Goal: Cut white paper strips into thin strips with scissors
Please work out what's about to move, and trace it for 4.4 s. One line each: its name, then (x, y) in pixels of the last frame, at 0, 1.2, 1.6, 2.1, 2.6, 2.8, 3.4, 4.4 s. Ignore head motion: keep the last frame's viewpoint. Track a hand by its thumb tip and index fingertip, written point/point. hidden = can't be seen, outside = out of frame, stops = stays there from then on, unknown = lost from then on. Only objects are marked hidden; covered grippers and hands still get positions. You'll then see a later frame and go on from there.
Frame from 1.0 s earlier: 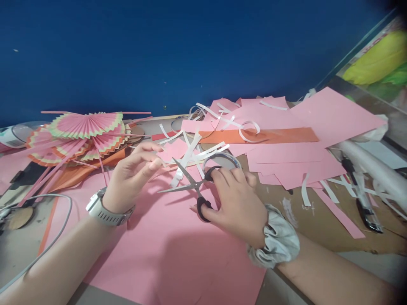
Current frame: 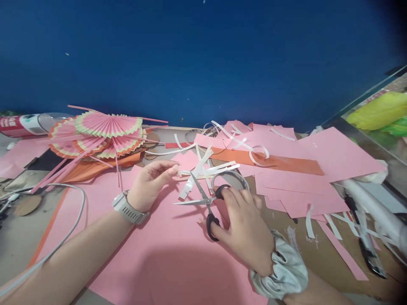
left hand: (176, 167)/(177, 164) (178, 169)/(180, 157) (168, 158)/(173, 172) (166, 161)/(160, 176) (165, 158)/(171, 173) (165, 157)/(173, 171) (175, 171)/(171, 179) (173, 167)/(175, 184)

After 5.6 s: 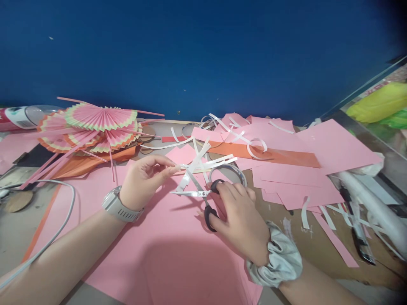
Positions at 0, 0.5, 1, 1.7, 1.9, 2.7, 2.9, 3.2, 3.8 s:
left hand: (178, 168)/(174, 168) (159, 149)/(164, 158) (137, 135)/(139, 158) (161, 147)/(165, 153) (158, 145)/(166, 150) (176, 177)/(159, 150) (176, 180)/(155, 152) (175, 185)/(149, 156) (176, 185)/(159, 155)

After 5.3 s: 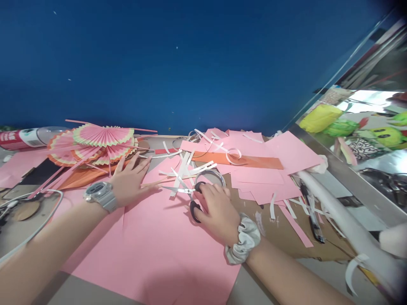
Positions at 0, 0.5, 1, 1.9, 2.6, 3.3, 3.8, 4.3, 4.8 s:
black-handled scissors: (190, 191) (190, 191) (189, 192) (191, 190) (190, 190) (190, 190) (192, 189) (202, 186) (204, 184)
left hand: (160, 186)/(151, 160) (159, 194)/(145, 163) (163, 196)/(153, 161) (157, 181)/(156, 159) (158, 173)/(159, 160) (164, 194)/(148, 163) (157, 179)/(149, 167) (175, 191)/(168, 195) (174, 183)/(170, 189)

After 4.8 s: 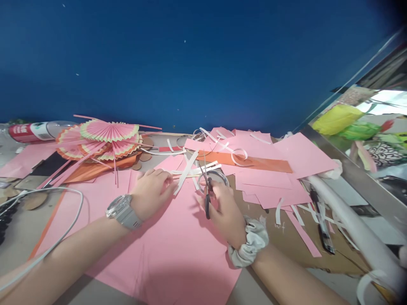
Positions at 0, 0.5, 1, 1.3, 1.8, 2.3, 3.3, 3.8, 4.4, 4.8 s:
black-handled scissors: (207, 184) (205, 185) (213, 190) (224, 185) (215, 194) (225, 192) (203, 204) (192, 210) (196, 209) (196, 207)
wide white paper strip: (186, 171) (188, 168) (186, 150) (182, 156) (188, 174) (194, 179) (155, 146) (175, 167) (185, 179) (185, 179)
left hand: (176, 182)/(172, 187) (186, 186)/(177, 186) (181, 168)/(183, 180) (191, 179)/(193, 185) (188, 189)/(191, 197) (192, 195)/(189, 206) (158, 171)/(163, 182) (175, 186)/(175, 199) (187, 196)/(186, 209) (189, 197)/(189, 209)
right hand: (204, 198)/(202, 192) (200, 198)/(203, 195) (202, 203)/(198, 192) (202, 193)/(200, 194) (198, 201)/(198, 207) (204, 194)/(204, 201) unknown

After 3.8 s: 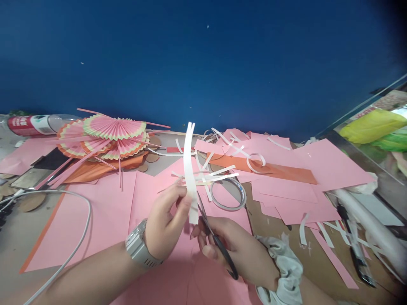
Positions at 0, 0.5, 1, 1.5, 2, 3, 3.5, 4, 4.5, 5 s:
black-handled scissors: (206, 224) (213, 224) (214, 223) (214, 221) (212, 218) (209, 213) (208, 211) stops
wide white paper strip: (189, 172) (199, 187) (199, 187) (199, 185) (199, 182) (195, 180) stops
left hand: (188, 195)/(188, 210) (202, 208)/(200, 223) (205, 209)/(205, 223) (205, 210)/(205, 223) (205, 208)/(204, 220) (194, 188)/(194, 201) (194, 188)/(192, 203) stops
right hand: (200, 249)/(199, 240) (206, 239)/(206, 238) (212, 239)/(205, 240) (211, 237)/(204, 242) (208, 233)/(205, 241) (203, 235)/(207, 245) (202, 233)/(206, 246) (197, 232)/(212, 246) stops

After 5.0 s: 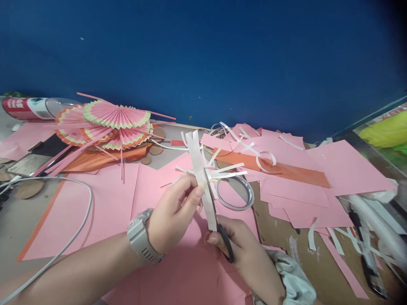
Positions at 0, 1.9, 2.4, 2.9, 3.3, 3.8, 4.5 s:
black-handled scissors: (214, 208) hidden (210, 224) (218, 207) (217, 208) (220, 209) (241, 222)
wide white paper strip: (201, 178) (195, 194) (195, 194) (194, 193) (182, 163) (173, 159) (210, 212)
left hand: (202, 185)/(198, 202) (187, 188)/(189, 205) unknown

